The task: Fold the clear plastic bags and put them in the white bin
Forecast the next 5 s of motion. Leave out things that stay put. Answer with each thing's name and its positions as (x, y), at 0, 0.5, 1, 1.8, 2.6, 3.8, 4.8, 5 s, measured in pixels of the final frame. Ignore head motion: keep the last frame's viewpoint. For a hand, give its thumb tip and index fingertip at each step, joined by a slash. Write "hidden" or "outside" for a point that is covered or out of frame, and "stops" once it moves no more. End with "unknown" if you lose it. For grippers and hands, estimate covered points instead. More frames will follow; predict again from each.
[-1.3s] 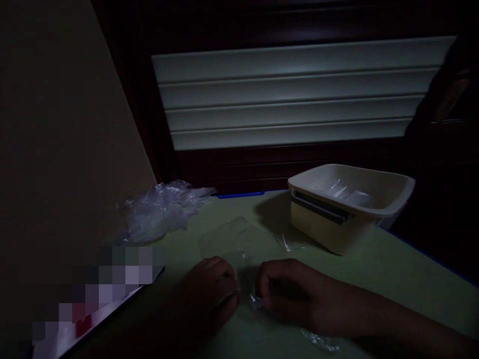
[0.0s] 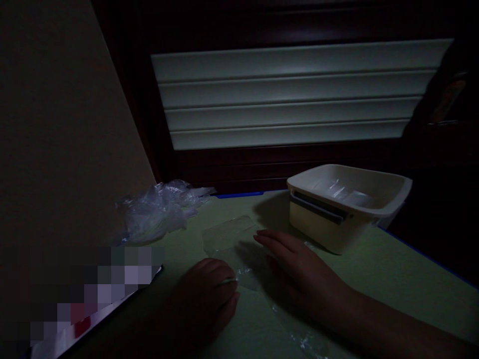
clear plastic bag: (245, 257) (248, 251) (253, 263) (252, 270) (251, 274) (249, 263) stops
left hand: (233, 292)/(237, 299) (236, 298)/(242, 298) (234, 294)/(244, 294) (234, 294)/(245, 297) (225, 299)/(244, 294) (238, 298)/(242, 302) (232, 291)/(242, 297) (237, 293)/(247, 300)
right hand: (273, 262)/(252, 241) (255, 332)/(240, 271) (268, 300)/(261, 259) (267, 282)/(265, 289) (275, 314)/(272, 319) (259, 294)/(257, 299) (260, 276)/(252, 258) (259, 272)/(251, 257)

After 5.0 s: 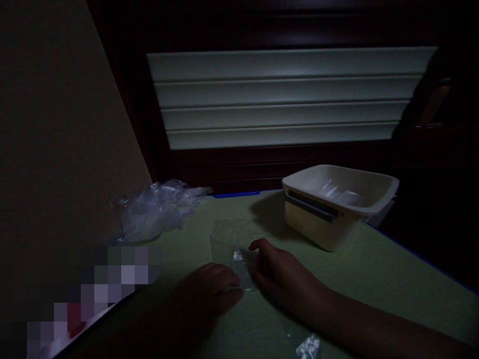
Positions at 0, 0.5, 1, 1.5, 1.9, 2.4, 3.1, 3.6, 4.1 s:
clear plastic bag: (242, 261) (248, 266) (241, 249) (245, 271) (251, 274) (253, 277) (250, 268) (248, 269) (246, 265)
left hand: (233, 291)/(243, 297) (218, 283)/(233, 282) (226, 296)/(242, 296) (222, 295)/(242, 295) (226, 294)/(243, 294) (227, 299)/(245, 301) (230, 302)/(241, 310) (238, 309)/(241, 310) (236, 303)/(236, 315)
right hand: (255, 270)/(247, 255) (260, 265)/(261, 277) (251, 297)/(235, 275) (256, 308)/(244, 261) (263, 265)/(257, 255) (261, 262)/(253, 248) (269, 325)/(262, 338) (270, 322)/(263, 331) (264, 354)/(252, 319)

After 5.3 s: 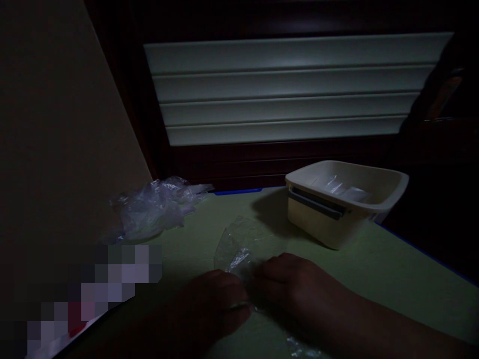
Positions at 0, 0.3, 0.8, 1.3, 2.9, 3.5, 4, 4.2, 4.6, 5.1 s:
clear plastic bag: (249, 261) (247, 262) (247, 267) (252, 272) (248, 272) (246, 269) (245, 261) stops
right hand: (261, 296)/(256, 299) (262, 307)/(263, 313) (268, 284)/(265, 289) (277, 271)/(268, 272) (269, 279)/(266, 286) (258, 309)/(260, 314) (258, 302)/(256, 305) (261, 301)/(258, 306) (258, 295)/(248, 290) (256, 286)/(249, 283)

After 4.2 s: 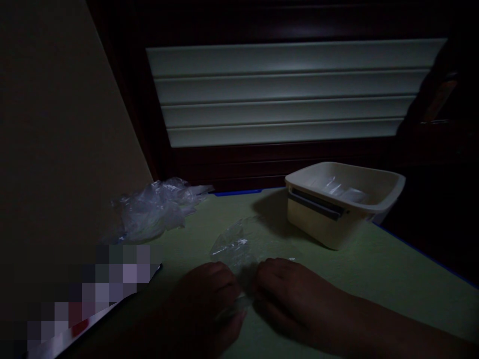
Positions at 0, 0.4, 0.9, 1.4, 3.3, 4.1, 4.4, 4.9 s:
clear plastic bag: (245, 261) (244, 258) (245, 260) (245, 254) (248, 269) (252, 284) (259, 295) (261, 301)
left hand: (236, 308)/(240, 308) (235, 282)/(236, 295) (231, 279)/(243, 273) (236, 292)/(241, 302) (227, 273)/(235, 262) (229, 276)/(237, 269) (234, 285)/(236, 291) (233, 280)/(237, 284)
right hand: (262, 300)/(259, 306) (258, 294)/(249, 290) (257, 286)/(250, 283) (257, 296)/(251, 299) (278, 258)/(262, 250) (272, 266)/(259, 265) (270, 267)/(255, 261) unknown

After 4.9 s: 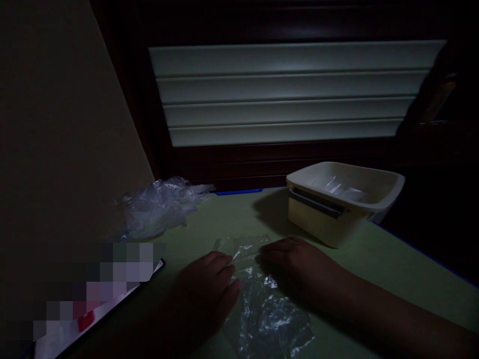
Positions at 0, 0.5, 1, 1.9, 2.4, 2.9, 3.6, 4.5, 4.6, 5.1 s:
clear plastic bag: (263, 297) (266, 299) (267, 301) (262, 290) (265, 293) (266, 293) (269, 290) (266, 291) (268, 290) (276, 291)
left hand: (236, 277)/(239, 281) (237, 278)/(242, 280) (232, 271)/(240, 266) (221, 249)/(221, 252) (220, 258)/(220, 252) (217, 258)/(223, 260) (210, 264)/(226, 268) (219, 275)/(236, 277) stops

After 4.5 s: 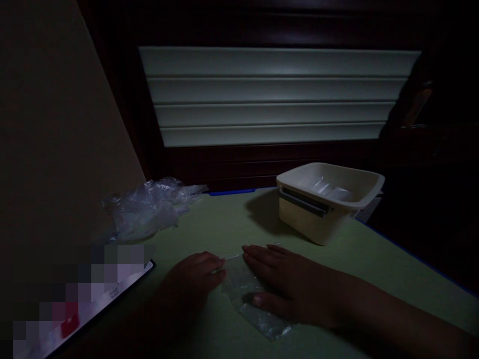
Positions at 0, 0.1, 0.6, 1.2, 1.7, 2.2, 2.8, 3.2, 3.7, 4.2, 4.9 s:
clear plastic bag: (256, 289) (258, 289) (265, 289) (254, 281) (252, 271) (250, 267) (248, 263) (247, 267) (245, 266) (246, 276) (240, 277)
left hand: (210, 275)/(227, 277) (210, 275)/(227, 277) (208, 275)/(225, 275) (219, 268)/(220, 244) (216, 260)/(217, 245) (219, 265)/(219, 243) (218, 262)/(215, 233) (218, 269)/(215, 267) (216, 266)/(214, 272) (216, 268)/(224, 277) (209, 296)/(232, 288)
right hand: (254, 305)/(242, 257) (262, 304)/(250, 256) (281, 246)/(283, 257) (271, 235)/(269, 240) (264, 233)/(265, 229) (266, 256)/(268, 244) (266, 252)/(269, 243) (270, 262)/(269, 246) (272, 261)/(274, 256) (284, 255)/(271, 260) (252, 357)/(234, 276)

